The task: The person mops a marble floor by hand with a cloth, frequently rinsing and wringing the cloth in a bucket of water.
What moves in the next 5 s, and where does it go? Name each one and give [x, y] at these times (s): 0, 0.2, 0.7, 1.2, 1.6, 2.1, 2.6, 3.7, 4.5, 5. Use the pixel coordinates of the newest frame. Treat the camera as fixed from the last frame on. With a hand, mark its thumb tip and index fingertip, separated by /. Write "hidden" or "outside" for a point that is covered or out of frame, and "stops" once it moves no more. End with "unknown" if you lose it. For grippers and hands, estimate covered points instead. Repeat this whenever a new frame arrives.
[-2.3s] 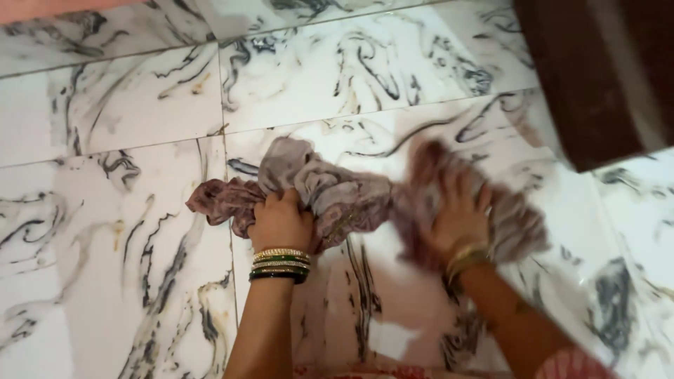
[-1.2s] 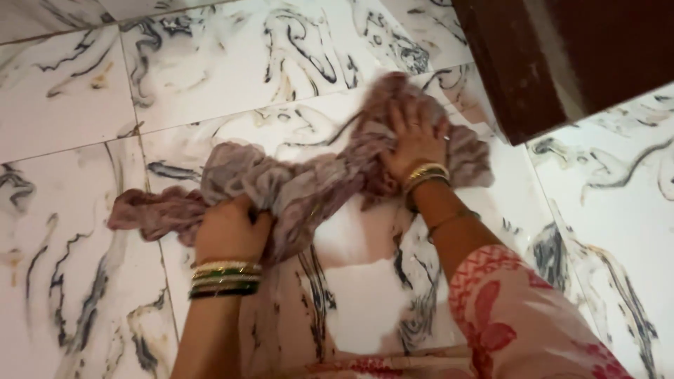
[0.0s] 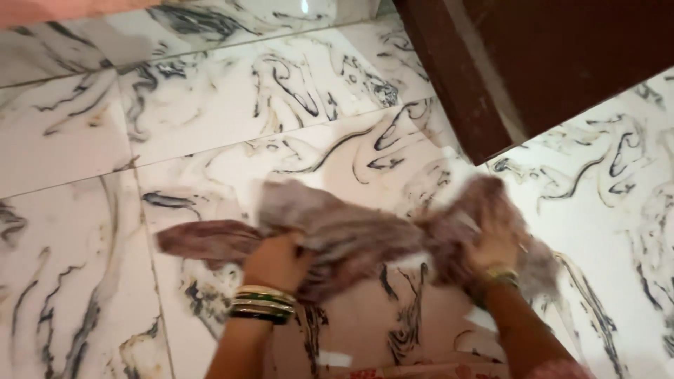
mauve-grey mopping cloth: [374, 240] [399, 256] [256, 233] [412, 286] [303, 209] [261, 239] [283, 220] [360, 144] [150, 304] [212, 245]
left hand: [314, 252]/[304, 244] [334, 270]/[327, 262] [225, 224]/[214, 218] [329, 274]/[336, 267] [213, 204]/[199, 191] [210, 222]/[185, 211] [190, 203]/[193, 203] [158, 203]/[123, 179] [51, 263]/[63, 258] [237, 243]/[207, 192]
right hand: [455, 235]/[483, 197] [458, 244]/[490, 211] [269, 259]/[280, 202] [470, 263]/[489, 223] [330, 195]/[340, 150] [296, 251]/[289, 200] [263, 271]/[251, 217] [366, 142]/[376, 115] [171, 355]/[158, 315] [218, 274]/[229, 230]

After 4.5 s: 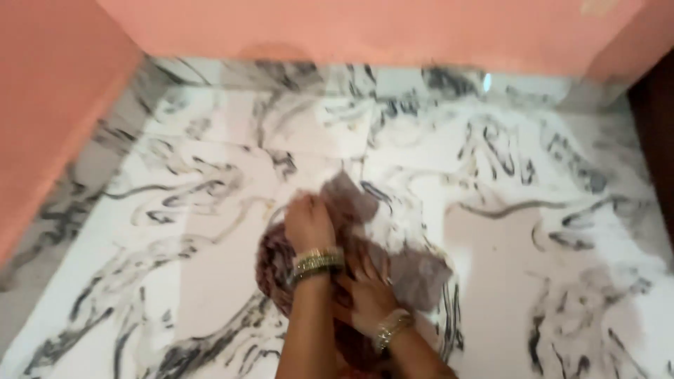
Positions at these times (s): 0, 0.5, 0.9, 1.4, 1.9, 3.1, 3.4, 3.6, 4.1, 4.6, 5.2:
mauve-grey mopping cloth: [350, 258] [395, 242] [318, 143] [120, 331] [357, 228] [332, 202] [463, 158] [518, 192] [250, 289] [440, 219] [342, 305]
left hand: [325, 202]/[324, 203] [414, 249]/[410, 203] [316, 135]/[305, 112] [134, 322]/[89, 326] [389, 244]/[362, 208] [366, 185]/[342, 159] [493, 168]/[493, 145] [523, 207]/[543, 190] [256, 303]/[252, 264] [474, 230]/[463, 196] [329, 323]/[318, 279]
right hand: [342, 301]/[342, 270] [407, 261]/[427, 234] [355, 265]/[381, 234] [350, 258]/[376, 228] [446, 297]/[477, 273] [458, 317]/[490, 289] [467, 323]/[487, 298] [482, 325]/[508, 301] [504, 322]/[538, 300] [503, 319]/[541, 305] [509, 320]/[537, 298]

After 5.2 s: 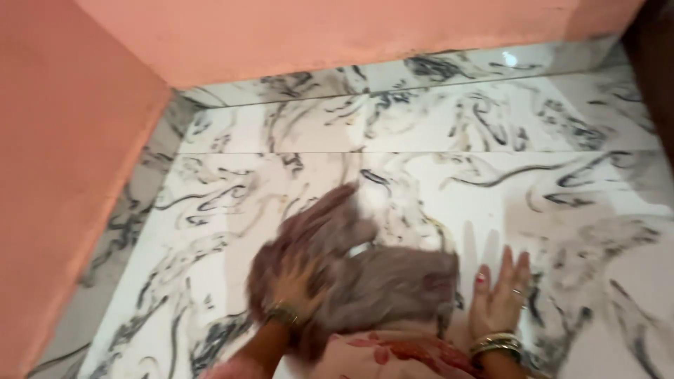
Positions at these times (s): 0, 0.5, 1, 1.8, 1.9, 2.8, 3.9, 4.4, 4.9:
mauve-grey mopping cloth: [342, 276] [387, 240] [244, 216] [168, 351] [177, 365] outside outside outside outside
left hand: [331, 292]/[320, 256] [395, 244]/[392, 215] [241, 219]/[217, 206] [170, 365]/[139, 364] outside outside outside outside outside
right hand: [481, 271]/[509, 249] [480, 263]/[474, 242] [486, 263]/[475, 245] [272, 319]/[273, 272] [258, 362]/[259, 298] [269, 376]/[259, 300] [276, 362]/[258, 291] [283, 350]/[265, 286] outside

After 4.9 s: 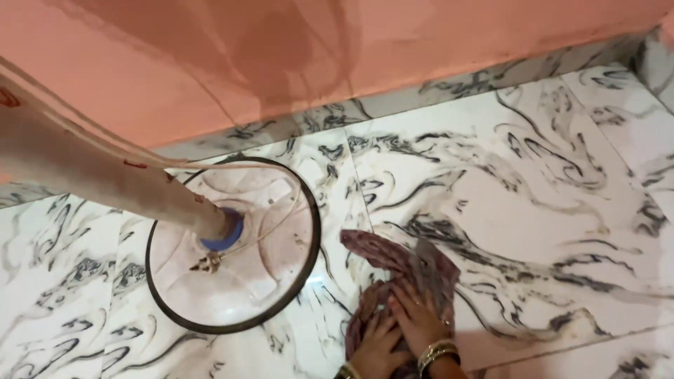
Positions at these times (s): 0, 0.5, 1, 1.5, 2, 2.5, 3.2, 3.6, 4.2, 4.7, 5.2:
mauve-grey mopping cloth: [405, 295] [417, 232] [392, 161] [450, 278] [459, 299] [401, 242] outside [447, 197] outside [403, 320] outside
left hand: [403, 363]/[407, 348] [363, 247]/[358, 228] [376, 244]/[357, 217] [369, 245]/[358, 220] [368, 241]/[357, 216] [365, 250]/[352, 223] [367, 240]/[359, 214] [365, 244]/[356, 217] [366, 244]/[358, 215] [365, 245]/[356, 219] [224, 277]/[223, 253]
right hand: [393, 302]/[395, 288] [392, 213]/[409, 195] [365, 143]/[388, 117] [418, 264]/[434, 237] [428, 286]/[446, 260] [377, 230]/[377, 209] outside/[425, 359] [423, 184]/[442, 165] outside [363, 306]/[386, 284] outside/[371, 354]

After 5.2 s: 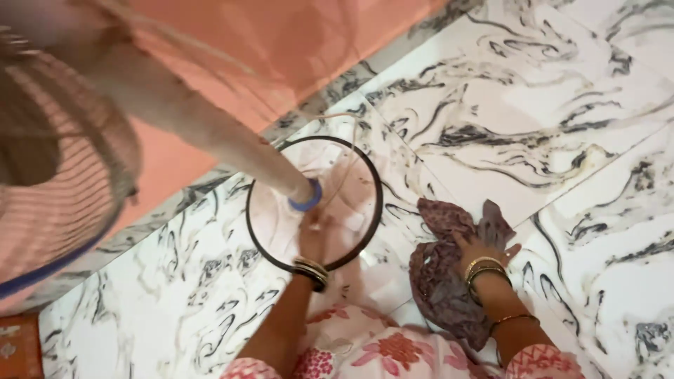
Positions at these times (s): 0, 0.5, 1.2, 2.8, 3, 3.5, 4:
mauve-grey mopping cloth: [458, 268] [463, 268] [463, 268] [463, 268] [462, 257] [381, 182] [386, 245]
pedestal fan with round white base: [301, 192] [271, 166] [334, 180] [446, 85] stops
left hand: [331, 213]/[320, 201] [247, 236]/[252, 244] [277, 231]/[294, 241] [408, 173]/[394, 158] [333, 213]/[318, 195] [299, 227]/[279, 211] [297, 226]/[279, 212]
right hand: [449, 266]/[451, 231] [254, 177]/[275, 123] [282, 154]/[289, 132] [474, 100]/[492, 66] [440, 237]/[449, 208] [344, 180]/[351, 153] [353, 252]/[349, 222]

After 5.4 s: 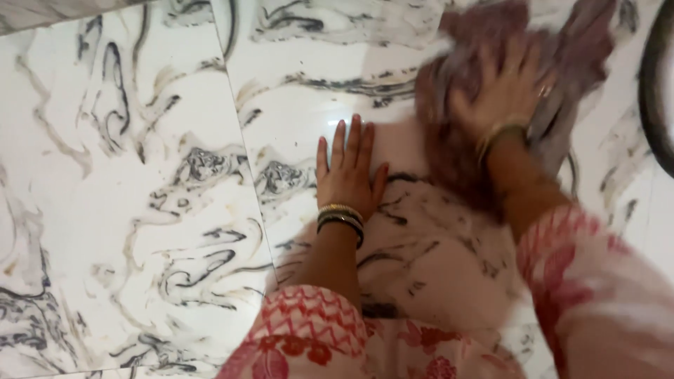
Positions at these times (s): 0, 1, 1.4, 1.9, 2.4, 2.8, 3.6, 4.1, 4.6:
mauve-grey mopping cloth: [505, 100] [479, 154] [493, 85] [475, 166] [510, 31] [450, 91] [326, 148] [343, 68] [331, 230]
left hand: [386, 163]/[368, 120] [384, 163]/[366, 120] [383, 165]/[365, 122] [379, 164]/[364, 122] [377, 167]/[361, 127] [383, 177]/[360, 131] [306, 179]/[277, 135] [324, 89]/[286, 35] [323, 260]/[300, 205]
right hand: [452, 99]/[481, 44] [435, 154]/[458, 104] [446, 87]/[474, 34] [431, 159]/[449, 107] outside [410, 68]/[451, 27] [330, 181]/[349, 140] [350, 115]/[380, 74] [347, 271]/[375, 232]

